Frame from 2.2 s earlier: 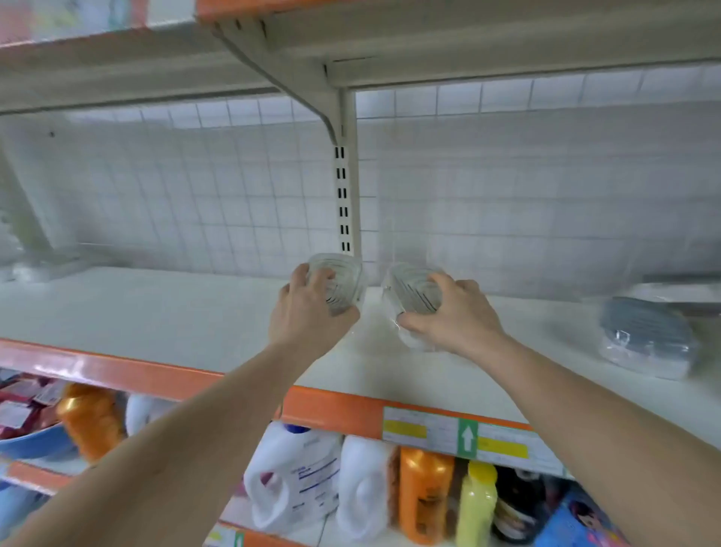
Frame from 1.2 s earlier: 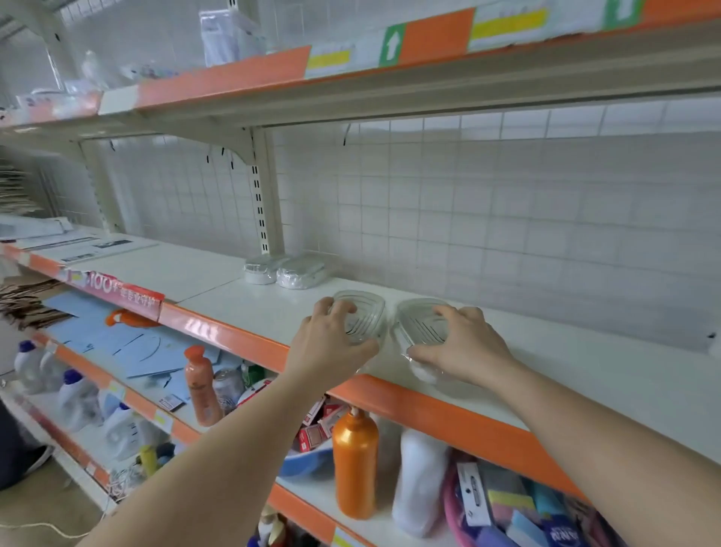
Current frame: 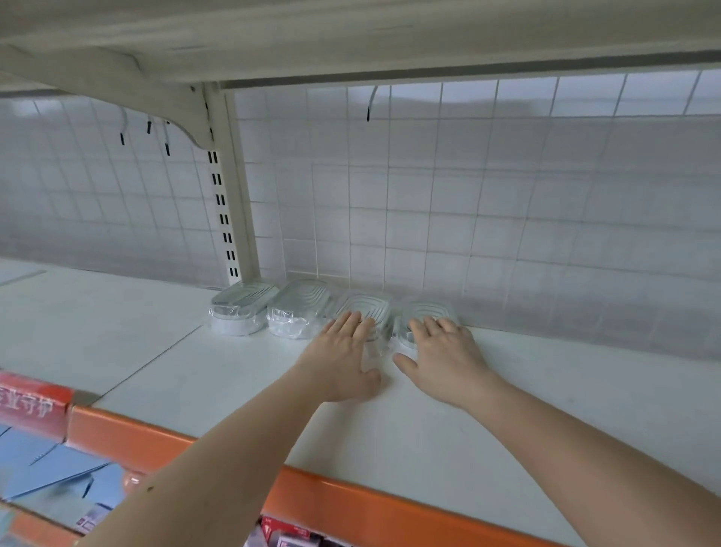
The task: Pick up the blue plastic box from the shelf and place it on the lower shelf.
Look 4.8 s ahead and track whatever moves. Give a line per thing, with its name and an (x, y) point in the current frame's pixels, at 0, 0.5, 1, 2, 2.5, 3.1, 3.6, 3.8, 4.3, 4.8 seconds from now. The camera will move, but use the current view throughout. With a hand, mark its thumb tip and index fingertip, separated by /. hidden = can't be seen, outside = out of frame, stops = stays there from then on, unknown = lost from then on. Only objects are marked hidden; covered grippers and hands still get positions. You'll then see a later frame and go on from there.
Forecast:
pale green lidded plastic box: (363, 319) (353, 313) (341, 319) stops
left hand: (383, 363)/(375, 309) (372, 360)/(368, 303) (419, 313)/(415, 264) unknown
right hand: (390, 347)/(409, 318) (379, 339)/(395, 310) (431, 317)/(453, 280) unknown

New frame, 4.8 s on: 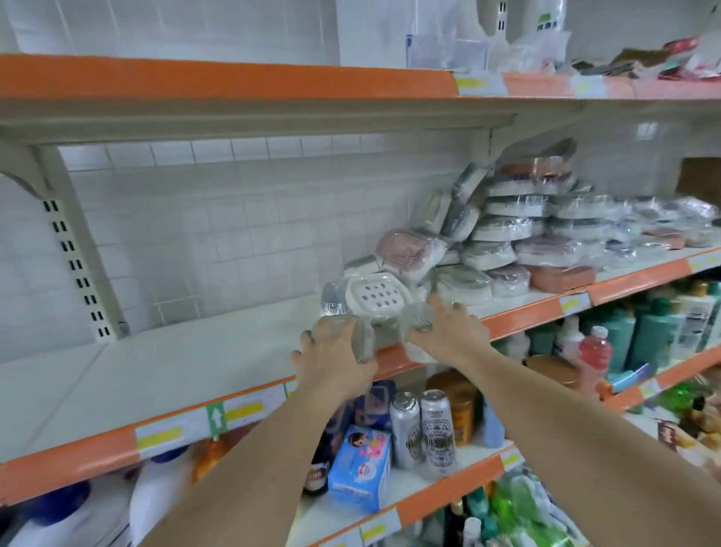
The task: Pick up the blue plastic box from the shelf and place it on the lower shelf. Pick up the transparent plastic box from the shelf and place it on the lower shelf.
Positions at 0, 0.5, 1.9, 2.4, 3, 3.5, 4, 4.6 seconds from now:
pale green lidded plastic box: (347, 338) (299, 299) outside outside outside outside outside outside
pale green lidded plastic box: (420, 329) (408, 284) outside outside outside outside outside outside
left hand: (371, 356)/(356, 316) (329, 311)/(311, 280) outside outside outside outside outside (295, 352)/(294, 311)
right hand: (406, 328)/(429, 297) (394, 291)/(411, 272) outside outside outside outside outside (345, 373)/(363, 331)

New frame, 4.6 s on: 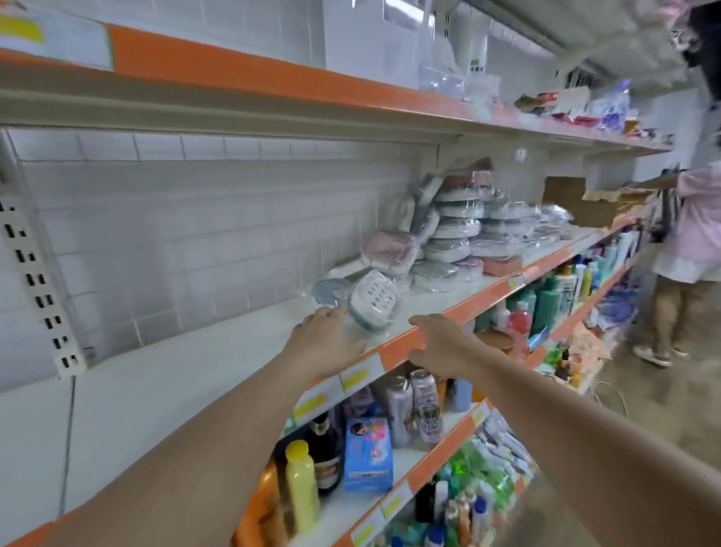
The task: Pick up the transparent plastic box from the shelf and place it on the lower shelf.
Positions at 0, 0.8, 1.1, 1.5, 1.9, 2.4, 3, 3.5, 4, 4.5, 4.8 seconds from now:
blue-gray lidded plastic box: (331, 293) (331, 293) (334, 290) (327, 299) (239, 331) (130, 350) stops
blue-gray lidded plastic box: (372, 301) (391, 279) (386, 284) (380, 301) (314, 316) (194, 331) stops
pink lidded plastic box: (390, 250) (390, 250) (390, 250) (390, 250) (390, 250) (390, 250) (390, 250) (385, 251) (355, 238) (306, 292) (306, 285)
left hand: (365, 337)/(344, 303) (379, 264)/(389, 264) (364, 297)/(350, 280) (350, 302)/(338, 290) (267, 331)/(248, 317) (149, 354)/(142, 330) (269, 287)/(269, 276) (385, 261)/(378, 249) (350, 246)/(344, 233) (309, 306)/(299, 291) (340, 279)/(330, 267)
right hand: (409, 350)/(408, 314) (390, 294)/(395, 269) (404, 264)/(415, 247) (389, 309)/(376, 288) (323, 329)/(311, 308) (210, 336)/(184, 324) (318, 291)/(305, 270) (400, 266)/(401, 240) (367, 247)/(373, 230) (329, 302)/(316, 285) (371, 287)/(367, 265)

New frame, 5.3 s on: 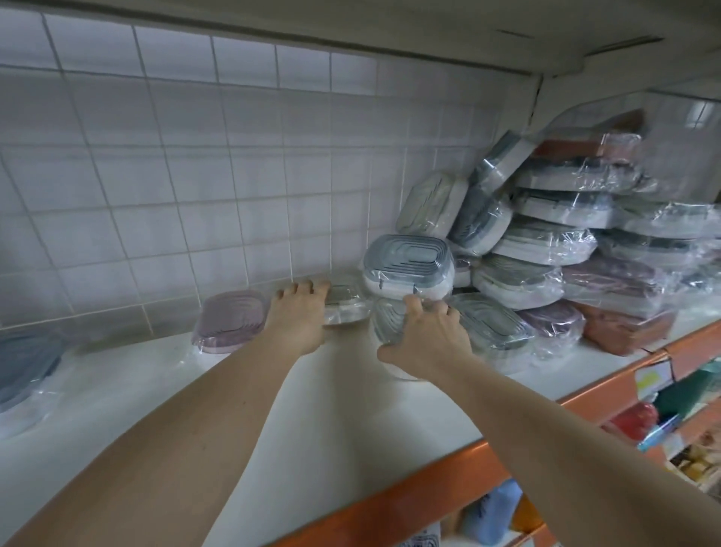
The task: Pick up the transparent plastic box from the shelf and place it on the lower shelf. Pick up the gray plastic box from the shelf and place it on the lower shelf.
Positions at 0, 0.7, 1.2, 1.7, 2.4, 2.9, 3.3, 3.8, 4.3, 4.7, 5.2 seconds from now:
pale green lidded plastic box: (340, 302) (331, 308) (328, 306) (238, 293) hidden hidden outside outside outside outside outside
pale green lidded plastic box: (400, 329) (418, 314) (421, 311) (352, 291) hidden hidden outside hidden hidden hidden hidden
blue-gray lidded plastic box: (408, 266) (399, 270) (391, 274) hidden hidden hidden hidden hidden hidden hidden hidden
left hand: (326, 325)/(325, 280) (337, 336)/(319, 297) (350, 319)/(330, 283) (257, 312)/(218, 269) unknown
right hand: (379, 348)/(407, 302) (391, 307)/(406, 293) (398, 291)/(407, 296) (333, 280)/(342, 237) unknown

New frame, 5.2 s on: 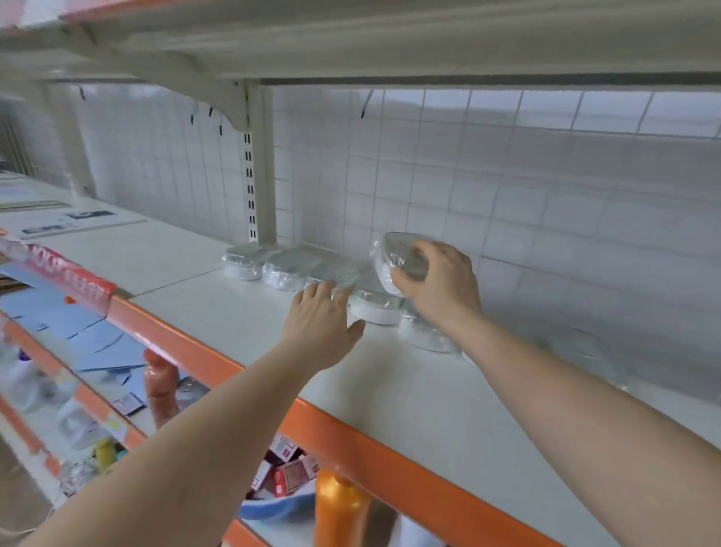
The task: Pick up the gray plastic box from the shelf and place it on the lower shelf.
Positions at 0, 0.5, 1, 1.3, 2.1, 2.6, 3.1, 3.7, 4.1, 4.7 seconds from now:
pale green lidded plastic box: (403, 263) (268, 235) (258, 238) stops
left hand: (365, 311)/(352, 274) (207, 268)/(209, 243) (225, 257)/(232, 234) (376, 303)/(385, 267) unknown
right hand: (393, 266)/(409, 245) (238, 224)/(264, 217) (250, 229)/(280, 217) (430, 307)/(461, 283) unknown

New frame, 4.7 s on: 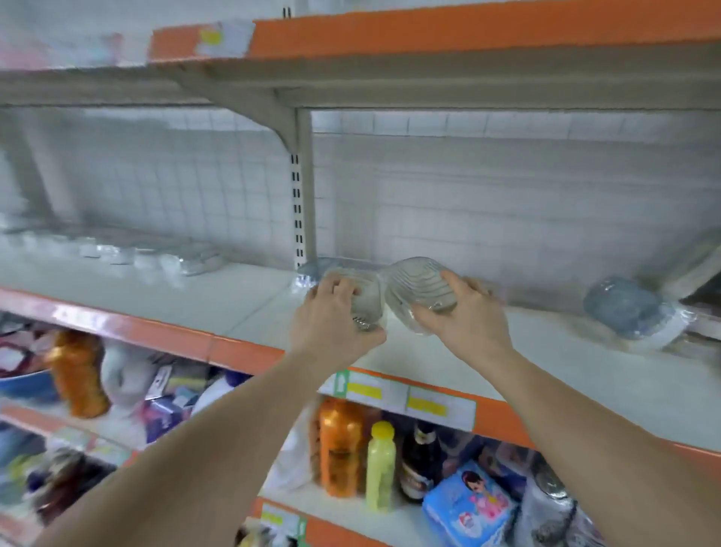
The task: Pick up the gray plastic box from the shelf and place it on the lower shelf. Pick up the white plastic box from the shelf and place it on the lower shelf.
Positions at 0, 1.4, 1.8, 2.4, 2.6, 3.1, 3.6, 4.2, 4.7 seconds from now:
pale green lidded plastic box: (355, 298) outside (6, 215) (20, 214) (19, 213) (8, 212) hidden hidden hidden
pale green lidded plastic box: (418, 292) (12, 215) (37, 213) (42, 215) (47, 216) (40, 216) hidden hidden hidden
left hand: (382, 321)/(360, 283) outside (20, 223)/(28, 208) (37, 228)/(49, 209) (37, 228)/(47, 209) (39, 210)/(57, 199) (70, 227)/(116, 210) (317, 305)/(356, 272) (567, 311)/(580, 285)
right hand: (412, 304)/(439, 267) (9, 215)/(42, 206) (38, 215)/(68, 208) (40, 219)/(75, 211) (44, 221)/(80, 212) (61, 215)/(96, 215) (110, 242)/(153, 236) (332, 340)/(409, 326) (616, 331)/(662, 322)

